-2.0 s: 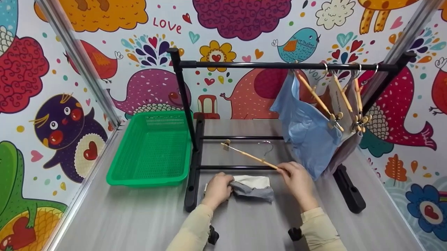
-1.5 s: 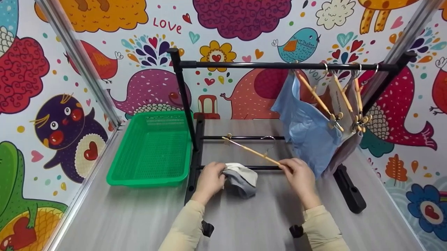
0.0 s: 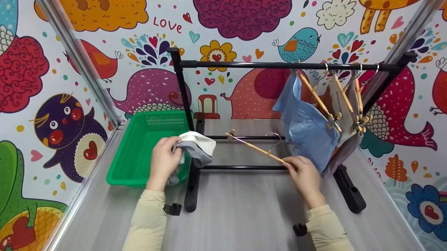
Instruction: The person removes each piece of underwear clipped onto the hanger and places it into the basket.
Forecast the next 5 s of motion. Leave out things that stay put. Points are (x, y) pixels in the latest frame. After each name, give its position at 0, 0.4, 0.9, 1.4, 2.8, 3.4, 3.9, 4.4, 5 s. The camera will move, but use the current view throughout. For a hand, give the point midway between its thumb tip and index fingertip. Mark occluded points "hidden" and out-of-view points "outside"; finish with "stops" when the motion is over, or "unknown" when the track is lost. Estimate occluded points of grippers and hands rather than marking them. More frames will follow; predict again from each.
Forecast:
gray and white underwear: (194, 149) (183, 143) (172, 139) (168, 145) (170, 159) (171, 162) stops
wooden clip hanger: (260, 150) (260, 147) (261, 144) (262, 139) (261, 126) (262, 119) (259, 114) (257, 108) (255, 102)
left hand: (181, 147) (169, 141) (157, 139) (154, 146) (158, 157) (160, 162) (163, 166) (165, 167) (169, 167)
right hand: (283, 165) (283, 162) (285, 158) (286, 154) (287, 142) (288, 134) (285, 130) (282, 122) (279, 116)

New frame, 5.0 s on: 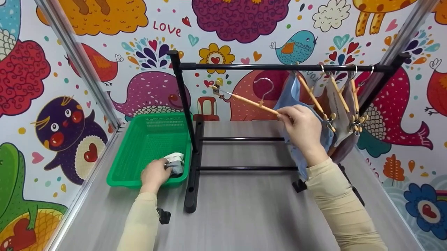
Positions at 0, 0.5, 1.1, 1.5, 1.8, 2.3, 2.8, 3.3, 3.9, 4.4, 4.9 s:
gray and white underwear: (173, 165) (175, 162) (164, 167) stops
wooden clip hanger: (253, 103) (251, 97) (249, 93) (248, 91) (246, 89) (236, 86) (230, 88) (232, 90) (236, 90) (237, 91) (239, 94)
left hand: (169, 168) (180, 161) (193, 165) (201, 172) (205, 175) (213, 177) (222, 179) (226, 180) (231, 178) (235, 174) (237, 170)
right hand: (277, 116) (275, 111) (270, 106) (268, 102) (265, 100) (257, 98) (250, 101) (250, 103) (253, 107) (256, 108) (267, 105)

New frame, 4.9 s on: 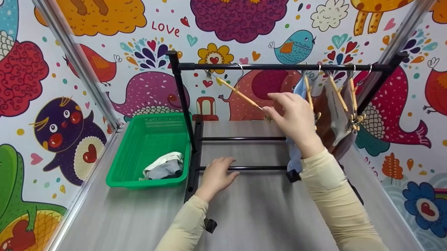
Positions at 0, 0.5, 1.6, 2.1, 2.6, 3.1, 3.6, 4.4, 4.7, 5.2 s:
wooden clip hanger: (309, 92) (309, 92) (310, 98) (310, 95) (310, 96) (307, 95) (305, 95) (300, 102) (294, 114) (285, 130)
blue underwear: (295, 148) (295, 148) (297, 133) (299, 129) (299, 129) (299, 131) (297, 132) (293, 138) (290, 148) (285, 160)
left hand: (237, 170) (238, 165) (247, 157) (247, 153) (249, 150) (253, 146) (257, 139) (253, 126) (245, 123) (240, 121)
right hand: (266, 105) (286, 104) (304, 116) (315, 118) (323, 117) (326, 115) (326, 114) (325, 120) (322, 129) (316, 142)

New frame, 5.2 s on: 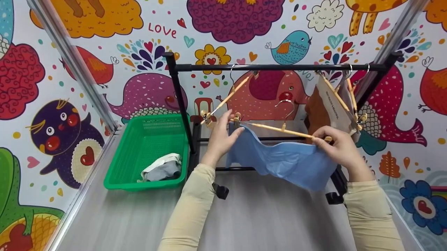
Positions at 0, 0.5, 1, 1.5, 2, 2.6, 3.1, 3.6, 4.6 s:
wooden clip hanger: (281, 130) (275, 138) (267, 141) (258, 145) (253, 151) (250, 158) (248, 160) (247, 162) (243, 164)
blue underwear: (282, 160) (277, 166) (265, 168) (256, 171) (252, 175) (250, 179) (250, 181) stops
left hand: (237, 122) (234, 132) (226, 139) (218, 143) (215, 150) (213, 158) (213, 160) (211, 160) (208, 160)
right hand: (313, 142) (306, 147) (297, 148) (288, 151) (281, 156) (277, 162) (275, 166) (273, 167) (269, 169)

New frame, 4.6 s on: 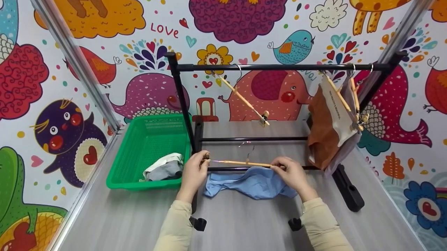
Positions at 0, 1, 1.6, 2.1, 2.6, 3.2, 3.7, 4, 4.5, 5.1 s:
left hand: (209, 160) (216, 158) (227, 162) (231, 167) (230, 169) (228, 169) (226, 170) stops

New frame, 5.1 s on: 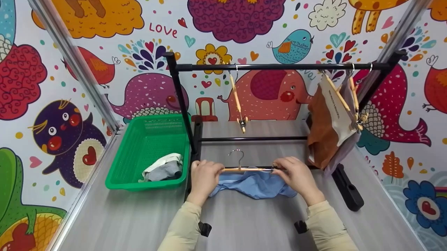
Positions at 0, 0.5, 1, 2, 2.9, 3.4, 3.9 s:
right hand: (273, 172) (272, 170) (272, 168) (262, 169) (257, 174) stops

